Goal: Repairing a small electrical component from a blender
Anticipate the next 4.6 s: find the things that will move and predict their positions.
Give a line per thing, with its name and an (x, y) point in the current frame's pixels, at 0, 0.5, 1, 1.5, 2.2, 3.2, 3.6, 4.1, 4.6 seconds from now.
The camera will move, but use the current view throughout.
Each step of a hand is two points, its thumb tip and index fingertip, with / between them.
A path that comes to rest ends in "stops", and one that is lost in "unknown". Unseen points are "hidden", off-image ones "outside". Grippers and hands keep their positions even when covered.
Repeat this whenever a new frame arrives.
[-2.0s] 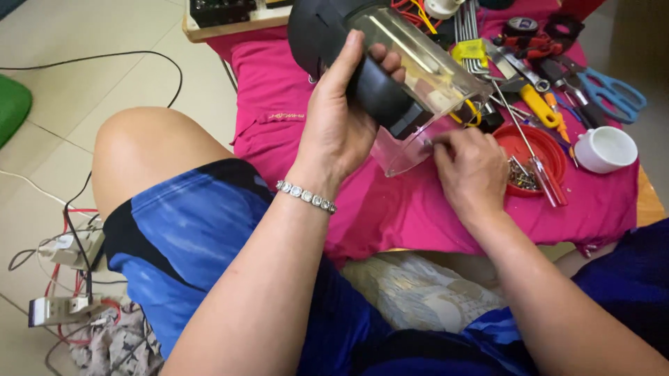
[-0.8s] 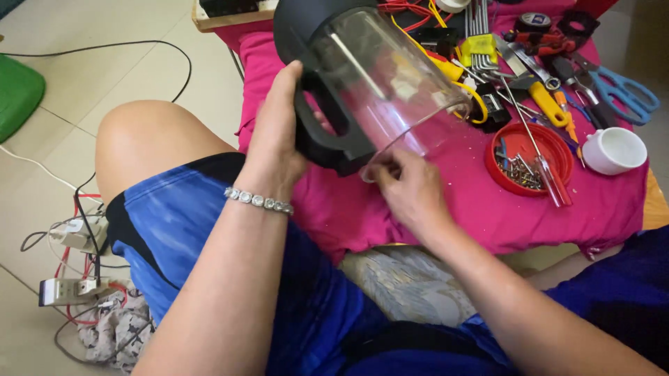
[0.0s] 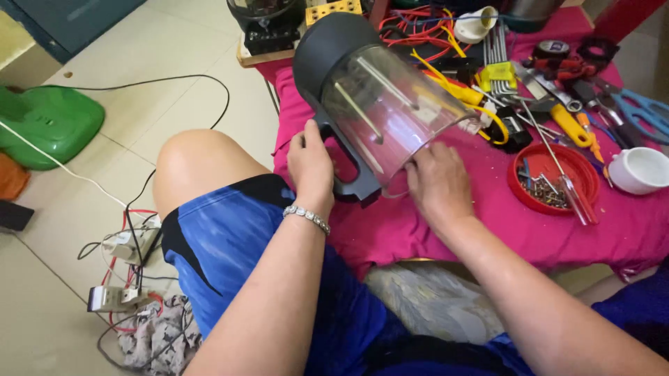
clear blender jar with black base and handle: (371, 99) (359, 99) (358, 100) (358, 98) (362, 99) (356, 99) (354, 97) (354, 98) (358, 101)
small grey cleaning wad: hidden hidden hidden hidden hidden hidden hidden (419, 158) (460, 98)
left hand: (309, 122)/(315, 134) (307, 135)/(308, 138) stops
right hand: (408, 169)/(413, 165) (404, 159)/(406, 153) (401, 163)/(404, 158) (398, 151)/(401, 151) (380, 147)/(379, 149) (458, 106)/(458, 113) (439, 128)/(444, 129) (432, 157)/(428, 146) (468, 107)/(458, 98)

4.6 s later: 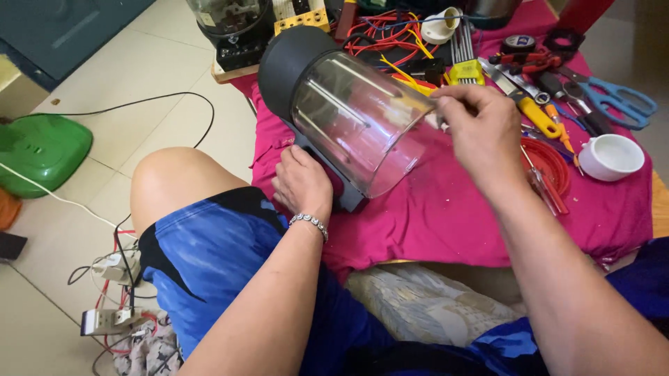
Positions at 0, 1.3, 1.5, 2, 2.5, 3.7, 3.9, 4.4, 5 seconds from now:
small grey cleaning wad: (434, 100) (444, 98) (443, 121) (436, 134) (424, 126) hidden hidden hidden hidden
right hand: (442, 109)/(432, 101) (451, 111)/(449, 90) (447, 126)/(447, 122) (439, 143)/(439, 136) (427, 138)/(431, 129) (376, 179)/(378, 180) (376, 180)/(376, 175) (379, 189)/(374, 187) (381, 185)/(383, 184)

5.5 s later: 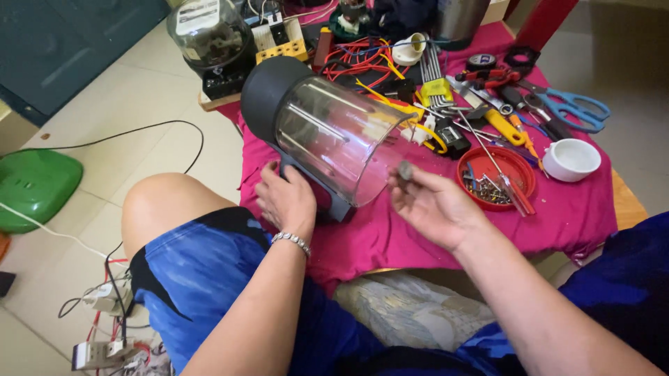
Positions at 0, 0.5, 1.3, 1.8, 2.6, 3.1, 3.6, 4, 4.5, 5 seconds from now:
clear blender jar with black base and handle: (319, 129) (328, 129) (325, 93) (255, 108) (264, 95) (253, 76) (240, 68) (249, 70) (249, 60) (257, 98)
small grey cleaning wad: (405, 170) (407, 180) (391, 192) (384, 187) (380, 187) (381, 186) (387, 184) (382, 187) (382, 185) (390, 185)
left hand: (287, 168)/(276, 166) (350, 230)/(335, 208) (346, 176)/(327, 159) (231, 97)/(236, 104) (245, 58)/(253, 78) (250, 71)/(249, 82) (243, 86)/(229, 89) (261, 80)/(251, 80) (266, 72)/(247, 79) (283, 132)/(242, 126)
right hand: (412, 170)/(407, 168) (417, 177)/(411, 175) (397, 187)/(390, 182) (391, 185)/(381, 183) (387, 185)/(377, 183) (389, 184)/(379, 183) (390, 182)/(387, 177) (388, 184)/(384, 179) (386, 183)/(382, 177) (394, 181)/(388, 178)

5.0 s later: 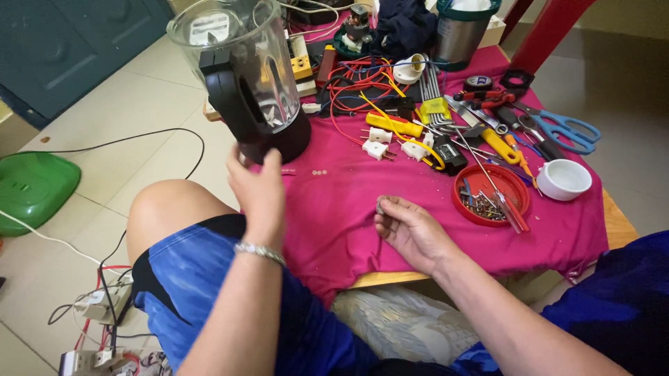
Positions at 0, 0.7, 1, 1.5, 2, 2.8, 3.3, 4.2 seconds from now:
small grey cleaning wad: (380, 206) hidden hidden hidden hidden (357, 205) (356, 207) hidden
black plastic electrical component: (450, 155) (450, 155) (440, 150) (449, 150) (375, 196) (368, 194) stops
left hand: (278, 152)/(239, 144) (363, 194)/(365, 181) (366, 194)/(369, 181) (361, 192)/(365, 183) (351, 179)/(373, 188) (350, 181)/(367, 185) (351, 180)/(368, 185) (348, 174)/(362, 184)
right hand: (384, 203)/(378, 199) (458, 164)/(448, 157) (434, 171)/(427, 161) (456, 137)/(458, 132) (379, 188)/(379, 179) (361, 207)/(355, 200) stops

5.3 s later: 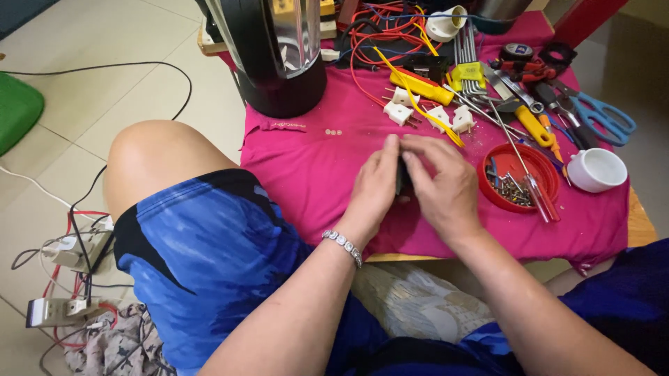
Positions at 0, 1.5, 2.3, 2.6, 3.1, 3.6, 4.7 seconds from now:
black plastic electrical component: (401, 175) (394, 176) (411, 197) (395, 185) (404, 180) (399, 177) (398, 173)
left hand: (395, 135)/(402, 158) (417, 171)/(401, 165) (437, 209)/(422, 186) (418, 196)/(405, 175) (424, 171)/(418, 160) (406, 161)/(408, 158) (415, 164)/(407, 156)
right hand: (407, 156)/(399, 145) (420, 168)/(417, 160) (417, 170)/(414, 163) (413, 174)/(410, 166) (428, 162)/(429, 153) (421, 174)/(415, 159) (424, 173)/(418, 170)

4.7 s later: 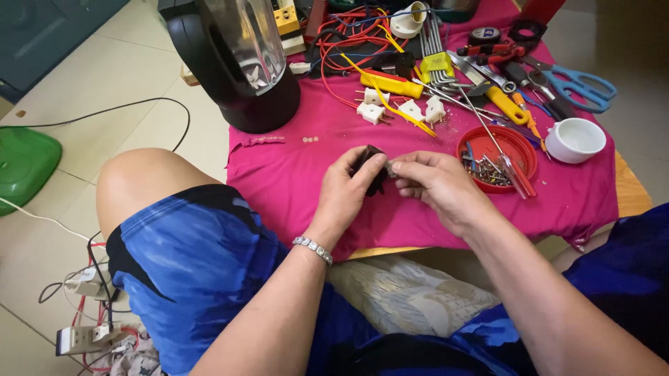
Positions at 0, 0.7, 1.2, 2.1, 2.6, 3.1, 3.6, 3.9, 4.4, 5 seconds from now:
small grey cleaning wad: (390, 167) (381, 172) (411, 140) (377, 165) (369, 166) (366, 175) (379, 164) (359, 178) stops
black plastic electrical component: (371, 170) (365, 169) (362, 168) (372, 176) (359, 169) (356, 169) (370, 177) (365, 171) (363, 173) (355, 172)
left hand: (384, 159)/(379, 153) (378, 157)/(373, 153) (340, 138)/(365, 144) (365, 147)/(374, 157) (340, 141)/(363, 157) (334, 141)/(357, 157) (356, 146)/(371, 165) (356, 144)/(372, 160) (349, 146)/(368, 163) (337, 140)/(355, 159)
right hand: (396, 167)/(392, 164) (387, 169)/(384, 166) (423, 138)/(421, 131) (384, 165)/(384, 156) (374, 172)/(369, 161) (372, 178)/(369, 167) (385, 168)/(382, 157) (366, 182)/(360, 172) stops

